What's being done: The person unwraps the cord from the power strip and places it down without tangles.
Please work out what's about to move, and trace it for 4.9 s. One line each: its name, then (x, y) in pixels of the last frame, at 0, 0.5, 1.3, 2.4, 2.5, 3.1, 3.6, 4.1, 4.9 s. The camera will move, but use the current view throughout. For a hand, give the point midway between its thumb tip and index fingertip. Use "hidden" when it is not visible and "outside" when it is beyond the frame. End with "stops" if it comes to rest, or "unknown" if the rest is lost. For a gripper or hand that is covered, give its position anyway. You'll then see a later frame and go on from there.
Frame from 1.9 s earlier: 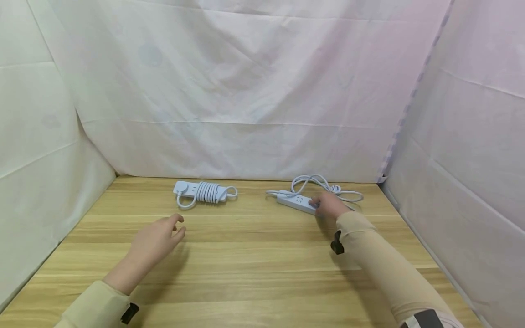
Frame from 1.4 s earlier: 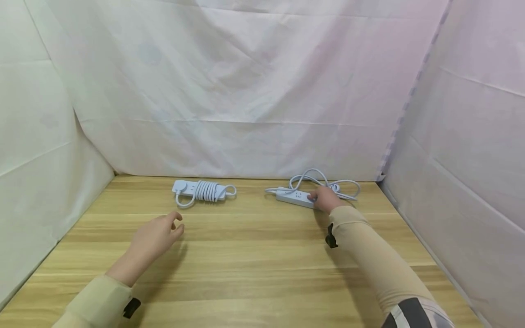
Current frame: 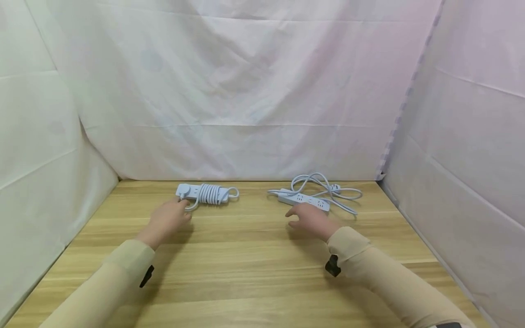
white power strip with coiled cord: (203, 194) (203, 194) (202, 195) (211, 208) (213, 211) (221, 223) (222, 225) (220, 228) (222, 235)
left hand: (187, 212) (187, 216) (191, 214) (200, 222) (201, 224) (205, 238) (205, 238) (202, 241) (197, 245)
right hand: (289, 222) (268, 242) (257, 244) (248, 241) (247, 241) (247, 242) (243, 239) (237, 236) (235, 238)

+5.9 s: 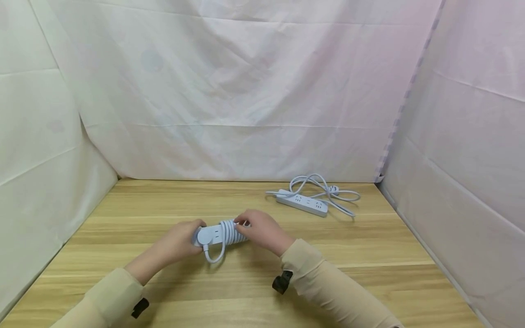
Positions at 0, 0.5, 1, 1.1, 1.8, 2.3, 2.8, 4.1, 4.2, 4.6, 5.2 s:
white power strip with coiled cord: (224, 233) (223, 234) (227, 231) (229, 231) (245, 225) (256, 211) (256, 202) (249, 199) stops
left hand: (202, 241) (209, 240) (217, 238) (219, 238) (237, 231) (253, 212) (252, 206) (245, 202) stops
right hand: (234, 227) (218, 234) (217, 239) (219, 238) (240, 233) (251, 221) (247, 215) (239, 209) stops

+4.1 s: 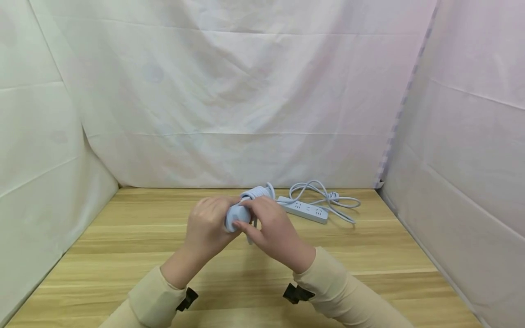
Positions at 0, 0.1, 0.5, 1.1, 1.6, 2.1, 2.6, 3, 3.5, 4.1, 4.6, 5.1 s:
white power strip with coiled cord: (247, 207) (247, 207) (247, 207) (246, 204) (244, 206) (244, 206) (241, 207) (238, 206) (230, 205) stops
left hand: (242, 210) (243, 212) (243, 212) (240, 209) (240, 211) (241, 212) (238, 213) (233, 212) (224, 211) stops
right hand: (237, 217) (237, 217) (237, 219) (236, 218) (236, 219) (236, 220) (240, 221) (242, 221) (258, 220) (273, 215) (256, 227) (254, 230)

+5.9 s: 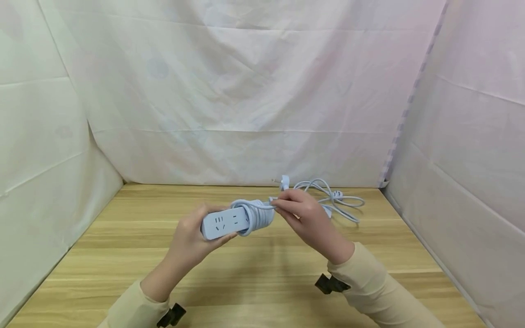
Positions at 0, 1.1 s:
white power strip with coiled cord: (239, 220) (239, 234)
left hand: (230, 225) (224, 241)
right hand: (274, 209) (290, 215)

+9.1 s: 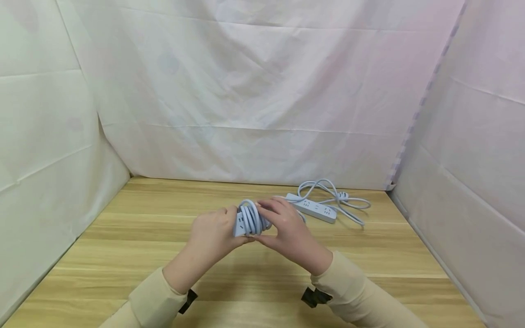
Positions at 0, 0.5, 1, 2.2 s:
white power strip with coiled cord: (244, 223) (238, 228) (235, 233) (225, 235)
left hand: (243, 231) (237, 235) (236, 239) (230, 247)
right hand: (254, 225) (262, 220) (268, 209) (290, 235)

